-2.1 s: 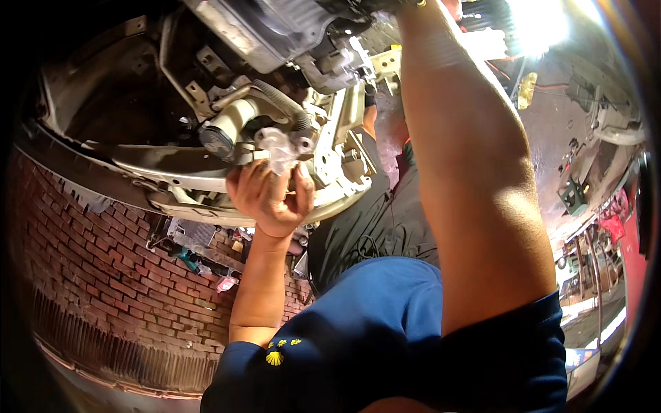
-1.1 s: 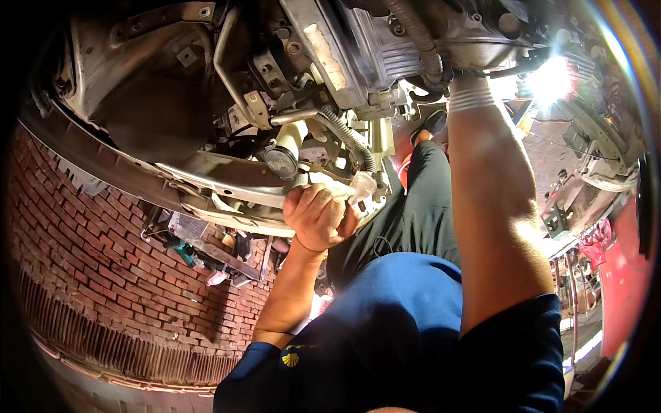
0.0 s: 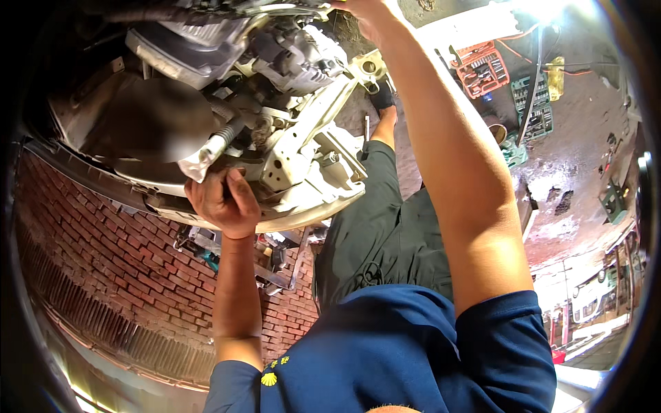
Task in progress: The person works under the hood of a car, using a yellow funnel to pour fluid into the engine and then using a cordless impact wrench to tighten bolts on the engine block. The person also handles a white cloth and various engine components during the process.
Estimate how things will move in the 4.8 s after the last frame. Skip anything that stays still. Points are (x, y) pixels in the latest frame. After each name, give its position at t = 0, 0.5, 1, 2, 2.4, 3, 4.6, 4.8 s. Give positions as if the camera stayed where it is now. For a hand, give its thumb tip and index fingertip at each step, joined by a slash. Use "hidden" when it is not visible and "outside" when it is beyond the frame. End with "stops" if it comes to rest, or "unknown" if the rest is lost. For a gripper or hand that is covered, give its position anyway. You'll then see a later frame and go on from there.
left hand: (232, 168)/(237, 174) (228, 168)/(228, 168) (229, 174)/(231, 174) (235, 174)/(236, 174) (233, 180)/(234, 184) (233, 177)/(233, 180) (236, 188)/(228, 183) (235, 186)/(232, 184)
right hand: outside outside outside (377, 1)/(365, 8) (441, 55)/(434, 52) (343, 20)/(340, 9) (326, 18)/(331, 3) (328, 17)/(332, 7)

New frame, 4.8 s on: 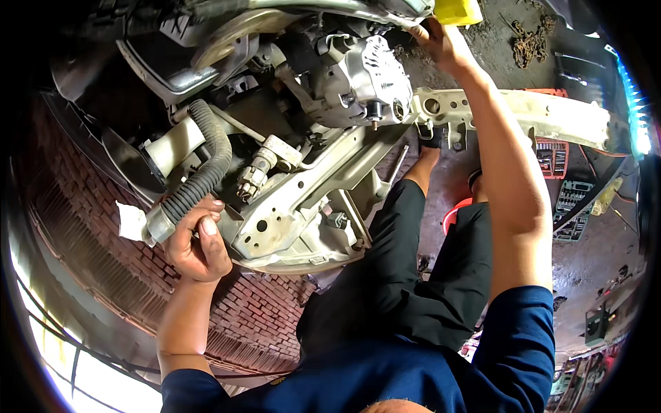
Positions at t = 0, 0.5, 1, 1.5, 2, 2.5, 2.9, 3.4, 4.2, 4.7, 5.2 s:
metal wrench: hidden hidden hidden hidden hidden hidden hidden hidden (446, 68) (459, 132) (462, 153)
left hand: (206, 230)/(210, 213) (213, 229)/(215, 209) (223, 223)/(213, 201) (234, 226)/(215, 202) (239, 224)/(211, 196) (246, 227)/(223, 212) (255, 244)/(228, 225) (232, 206)/(219, 205) (215, 199)/(208, 196) (212, 189)/(205, 185) (218, 197)/(207, 188)
right hand: (408, 28)/(418, 18) outside/(405, 13) (406, 19)/(400, 9) outside/(386, 1) outside/(394, 4) (413, 0)/(401, 7) (411, 5)/(400, 10) (418, 16)/(403, 20) (484, 87)/(476, 81) (464, 180)/(457, 162) (458, 186)/(453, 182)

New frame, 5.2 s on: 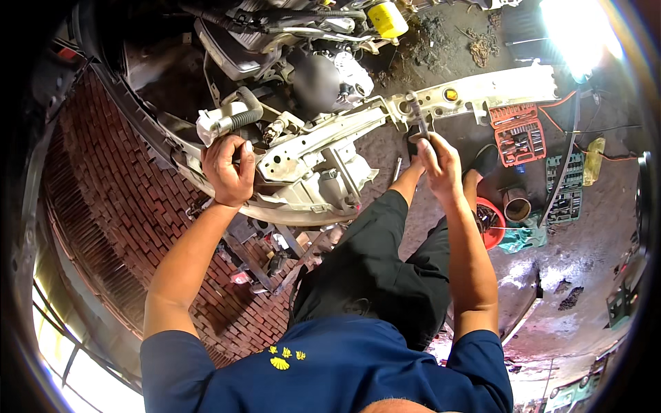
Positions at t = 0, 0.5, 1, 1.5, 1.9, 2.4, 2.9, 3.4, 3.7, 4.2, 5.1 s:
metal wrench: (419, 119) (435, 125) (466, 157) (408, 79) (392, 51) (423, 32) (395, 56) (368, 48) hidden hidden (470, 105)
wiring harness bundle: (279, 21) (279, 21) (279, 21) (279, 21) (279, 21) (279, 21) (279, 21) (305, 22) (312, 38) hidden hidden
left hand: (251, 147)/(244, 142) (252, 149)/(247, 146) (243, 144)/(241, 145) (249, 146)/(250, 144) (256, 153)/(257, 148) (256, 150)/(258, 147) (256, 148)/(257, 146) (263, 144)/(262, 145) (265, 147)/(261, 146) (272, 143)/(266, 141) (256, 142)/(257, 139)
right hand: (422, 142)/(419, 143) (425, 140)/(424, 142) (453, 137)/(449, 153) (395, 77)/(389, 79) (382, 40)/(379, 37) (411, 29)/(414, 26) (374, 50)/(389, 41) (338, 52)/(353, 34) (381, 78)/(400, 57) unknown

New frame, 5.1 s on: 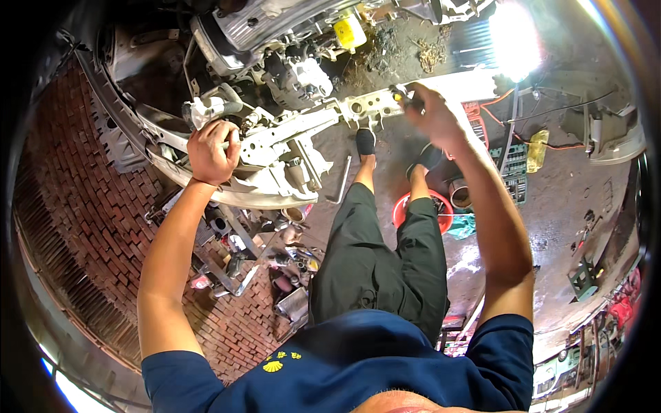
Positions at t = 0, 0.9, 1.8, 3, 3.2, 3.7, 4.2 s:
metal wrench: (411, 102) (318, 61) (329, 98) (314, 99) (311, 99) (315, 99) (319, 101)
left hand: (232, 134)/(231, 132) (232, 136)/(233, 131) (230, 141)/(228, 134) (207, 142)/(201, 128) (208, 143)/(203, 129) (222, 144)/(216, 134) (227, 142)/(220, 136)
right hand: (397, 104)/(403, 86) (305, 60)/(322, 59) (318, 99)/(325, 104) (310, 101)/(313, 105) (308, 100)/(310, 105) (311, 105)/(315, 104) (312, 106)/(318, 105)

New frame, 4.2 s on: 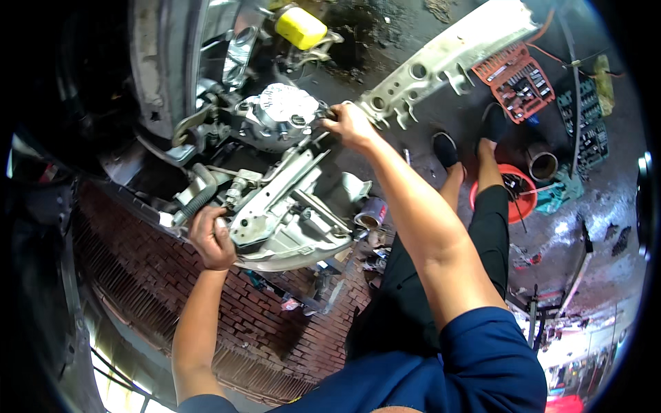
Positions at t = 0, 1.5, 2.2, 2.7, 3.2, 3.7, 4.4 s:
metal wrench: (327, 114) (323, 111) (323, 116) (313, 109) (322, 109) (341, 100) (443, 148)
left hand: (223, 222)/(221, 210) (224, 226)/(220, 212) (217, 225)/(215, 211) (211, 221)/(213, 210) (220, 222)/(219, 210) (218, 226)/(218, 215) (199, 232)/(197, 218)
right hand: (319, 124)/(330, 118) (312, 121)/(320, 118) (323, 125)/(323, 112) (315, 120)/(321, 103) (317, 119)/(320, 104) (325, 118)/(318, 102) (460, 145)/(445, 142)

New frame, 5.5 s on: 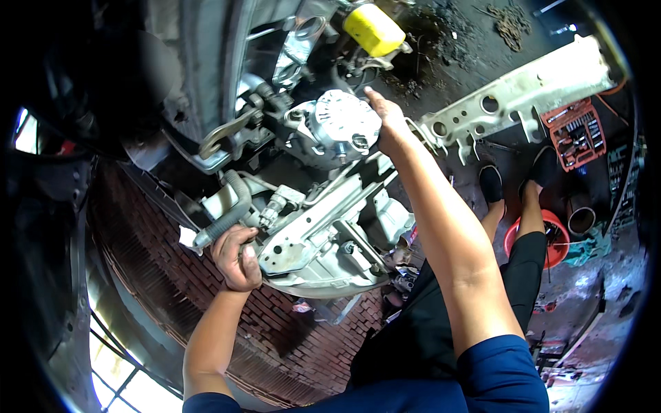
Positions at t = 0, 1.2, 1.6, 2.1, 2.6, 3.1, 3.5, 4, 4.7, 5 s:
metal bolt: hidden hidden hidden hidden hidden (468, 137) (517, 187) (525, 197) (566, 240) (562, 253)
left hand: (253, 249)/(252, 232) (255, 248)/(254, 232) (253, 243)/(252, 230) (250, 242)/(249, 227) (250, 232)/(249, 225) (252, 233)/(252, 225) (253, 236)/(254, 226) (251, 240)/(253, 229) (246, 228)/(248, 211) (243, 226)/(245, 207)
right hand: (366, 90)/(359, 101) (411, 87)/(377, 99) (392, 83)/(370, 88) (330, 83)/(339, 82) (342, 80)/(349, 85) (469, 132)/(463, 130) (517, 181)/(513, 178) (527, 192)/(524, 190) (569, 235)/(565, 236) (567, 248)/(562, 248)

